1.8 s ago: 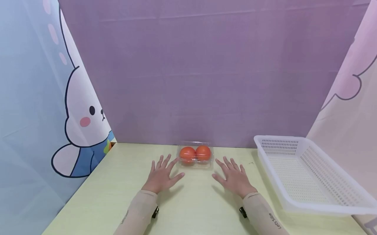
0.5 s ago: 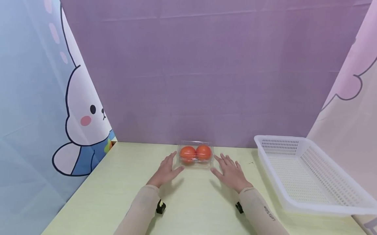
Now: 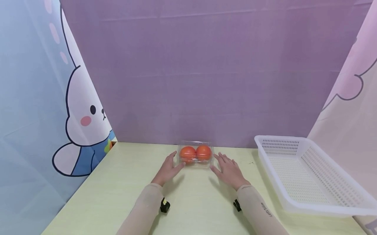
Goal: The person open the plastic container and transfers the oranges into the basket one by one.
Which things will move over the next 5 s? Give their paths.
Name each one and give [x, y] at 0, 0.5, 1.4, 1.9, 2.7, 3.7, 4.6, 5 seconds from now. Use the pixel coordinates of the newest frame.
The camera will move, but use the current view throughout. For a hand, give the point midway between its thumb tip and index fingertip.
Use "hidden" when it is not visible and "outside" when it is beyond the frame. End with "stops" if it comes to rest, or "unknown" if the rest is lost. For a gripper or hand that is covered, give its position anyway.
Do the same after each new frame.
clear plastic clamshell container: [196, 154] [195, 154] [197, 156] [197, 158] [198, 161] stops
orange: [204, 153] [204, 153] [204, 154] [205, 157] [207, 160] stops

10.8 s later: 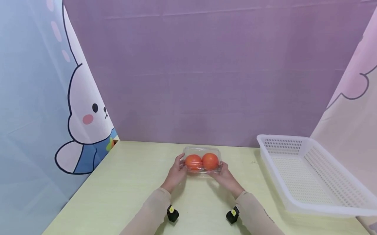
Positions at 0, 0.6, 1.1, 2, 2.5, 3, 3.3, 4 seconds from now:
left hand: [184, 160] [184, 160] [185, 159] [184, 159] [184, 159] [184, 159] [184, 158] [183, 149]

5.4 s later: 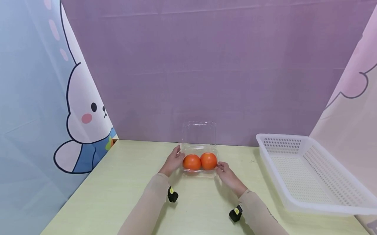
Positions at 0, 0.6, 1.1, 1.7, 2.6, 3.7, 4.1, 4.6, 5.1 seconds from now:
left hand: [181, 149] [180, 156] [181, 158] [181, 160] [182, 163] stops
right hand: [217, 165] [217, 165] [218, 167] [219, 169] [220, 172] [220, 172] [220, 171] [221, 166] [216, 162]

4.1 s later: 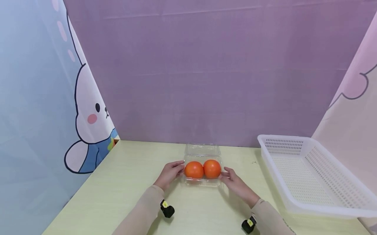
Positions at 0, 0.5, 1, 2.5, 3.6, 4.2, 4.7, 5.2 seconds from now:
right hand: [221, 172] [222, 167] [217, 163] [206, 168] [206, 168] [206, 167] [206, 165] [207, 163]

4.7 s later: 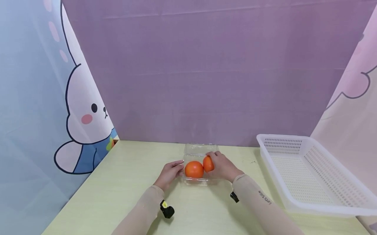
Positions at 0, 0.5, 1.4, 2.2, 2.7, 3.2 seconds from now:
orange: [209, 164] [210, 162] [213, 160] [218, 156] [224, 151] [232, 146]
right hand: [205, 165] [206, 163] [210, 161] [215, 156] [221, 151] [229, 147]

